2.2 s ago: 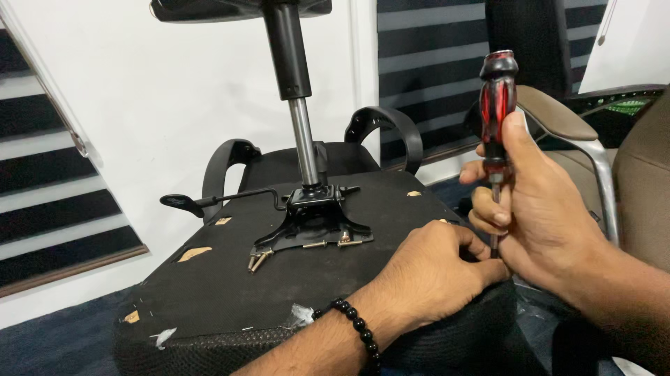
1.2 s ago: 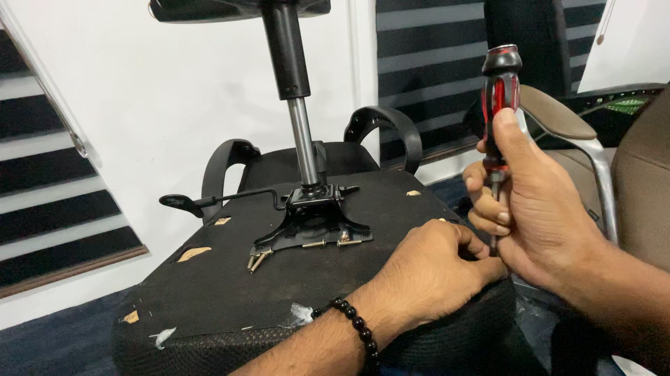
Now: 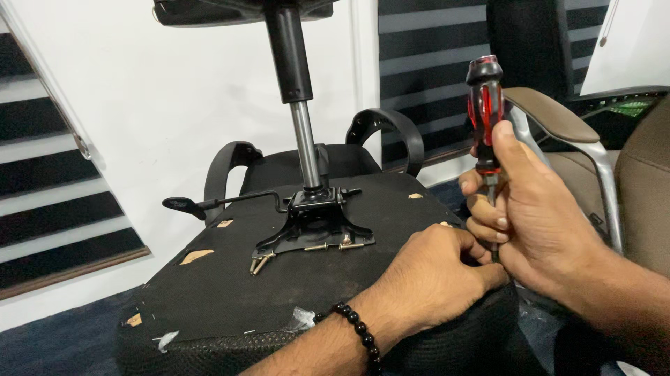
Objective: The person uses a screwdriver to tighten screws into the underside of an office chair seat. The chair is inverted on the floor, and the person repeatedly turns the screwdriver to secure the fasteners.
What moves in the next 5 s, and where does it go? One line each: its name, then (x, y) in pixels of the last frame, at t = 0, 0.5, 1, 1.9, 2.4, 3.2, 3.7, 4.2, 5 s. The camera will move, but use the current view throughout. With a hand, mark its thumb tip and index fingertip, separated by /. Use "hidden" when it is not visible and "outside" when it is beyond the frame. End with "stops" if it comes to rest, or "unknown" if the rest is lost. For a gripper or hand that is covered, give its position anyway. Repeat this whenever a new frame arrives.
red and black screwdriver: (487, 156) (495, 155) (498, 156) (496, 154) (505, 157) (495, 154) (501, 152) (503, 154) (491, 153)
left hand: (508, 283)/(481, 284) (510, 280)/(481, 281) (506, 281)/(482, 281) (504, 280)/(481, 285) (503, 279)/(495, 276) (513, 278)/(477, 280) (506, 283)/(488, 274) (509, 283)/(490, 281) (512, 276)/(495, 275)
right hand: (507, 125)/(480, 154) (508, 126)/(485, 152) (522, 122)/(474, 150) (529, 123)/(476, 166) (541, 125)/(487, 166) (515, 118)/(482, 154) (531, 119)/(482, 138) (542, 113)/(473, 150) (508, 129)/(482, 153)

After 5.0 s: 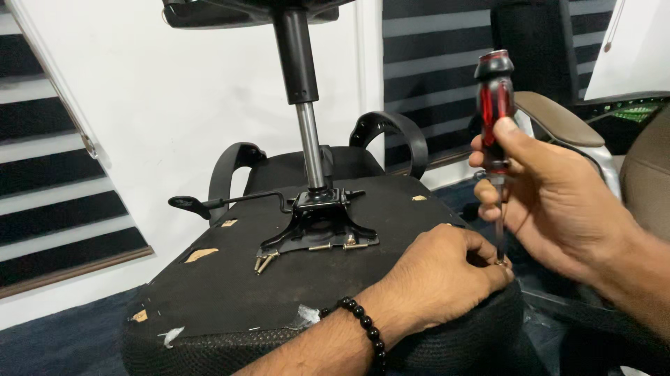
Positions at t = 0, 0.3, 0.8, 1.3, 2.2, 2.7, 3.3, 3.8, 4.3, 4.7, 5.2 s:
red and black screwdriver: (495, 154) (521, 143) (503, 157) (496, 157) (509, 156) (507, 159) (508, 158) (505, 160) (508, 163) (503, 160) (493, 161)
left hand: (515, 277)/(498, 276) (517, 270)/(496, 278) (511, 261)/(490, 280) (520, 258)/(487, 262) (515, 261)/(505, 262) (519, 261)/(509, 261) (513, 261)/(504, 261) (513, 266)/(503, 264) (511, 267)/(502, 263) (515, 274)/(495, 276) (507, 278)/(497, 273)
right hand: (512, 130)/(486, 153) (487, 131)/(493, 150) (529, 147)/(466, 159) (504, 170)/(489, 165) (510, 192)/(500, 200) (502, 187)/(485, 206) (503, 199)/(499, 212) (509, 195)/(497, 211) (519, 192)/(488, 204) (497, 200)/(510, 215) (504, 192)/(485, 207)

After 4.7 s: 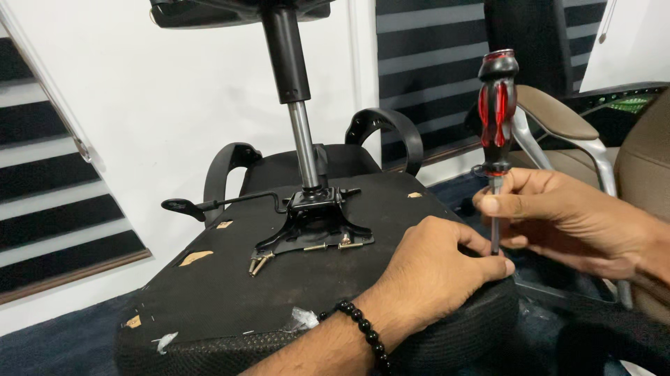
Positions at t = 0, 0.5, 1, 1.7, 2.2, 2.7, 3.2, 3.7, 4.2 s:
red and black screwdriver: (496, 156) (486, 157) (504, 156) (481, 161) (486, 159) (487, 163) (496, 160) (473, 161) (487, 160)
right hand: (490, 196)/(504, 211) (497, 189)/(479, 204) (513, 180)/(487, 197) (508, 193)/(480, 205) (492, 203)/(480, 212) (499, 194)/(472, 204) (494, 204)/(490, 211) (488, 204)/(477, 219) (488, 209)/(483, 216)

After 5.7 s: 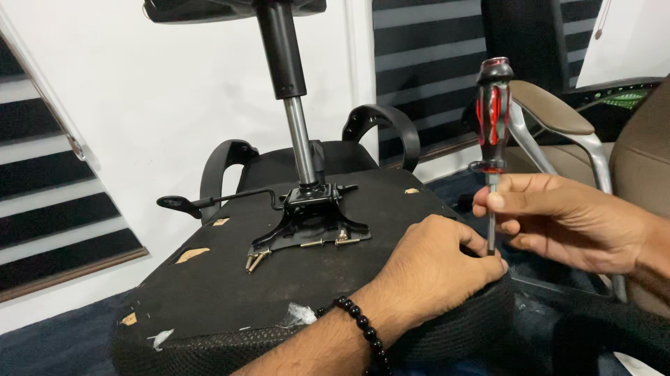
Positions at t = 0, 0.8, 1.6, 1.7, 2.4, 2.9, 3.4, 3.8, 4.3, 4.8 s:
red and black screwdriver: (492, 156) (482, 159) (482, 156) (483, 157) (503, 157) (487, 157) (510, 158) (494, 158) (500, 158) (490, 162)
right hand: (498, 195)/(488, 206) (492, 200)/(476, 215) (503, 184)/(473, 196) (491, 184)/(465, 202) (515, 191)/(482, 199) (493, 203)/(485, 213) (513, 194)/(483, 200) (501, 194)/(478, 206) (492, 200)/(491, 208) (498, 203)/(487, 217)

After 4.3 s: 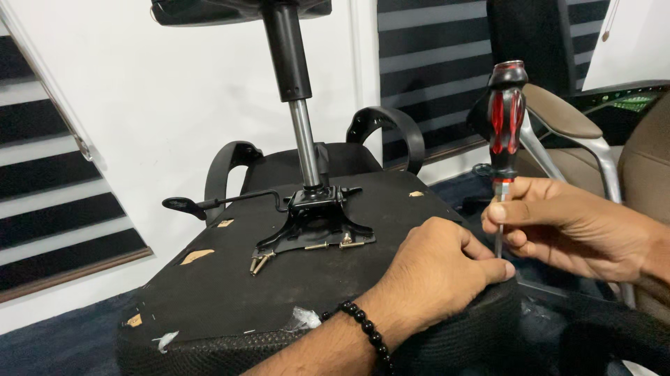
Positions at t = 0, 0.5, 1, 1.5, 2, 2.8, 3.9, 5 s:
red and black screwdriver: (504, 163) (494, 167) (486, 165) (494, 162) (501, 164) (474, 171) (464, 169) (464, 172)
right hand: (495, 204)/(494, 213) (502, 208)/(490, 222) (507, 198)/(472, 209) (498, 204)/(491, 218) (512, 196)/(484, 208) (491, 202)/(465, 218) (483, 202)/(462, 217) (482, 211)/(456, 218)

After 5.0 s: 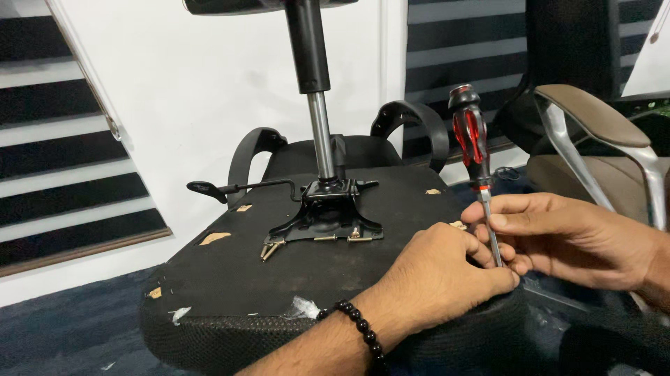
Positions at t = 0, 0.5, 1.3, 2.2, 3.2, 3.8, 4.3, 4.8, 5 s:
red and black screwdriver: (479, 173) (481, 175) (521, 175) (508, 173) (509, 176) (509, 173) (499, 175) (510, 175) (517, 175)
right hand: (495, 213)/(468, 219) (497, 214)/(474, 222) (504, 225)/(504, 217) (519, 211)/(491, 222) (499, 225)/(500, 235) (497, 218)/(498, 228) (507, 212)/(481, 213) (500, 212)/(507, 230) (505, 218)/(501, 231)

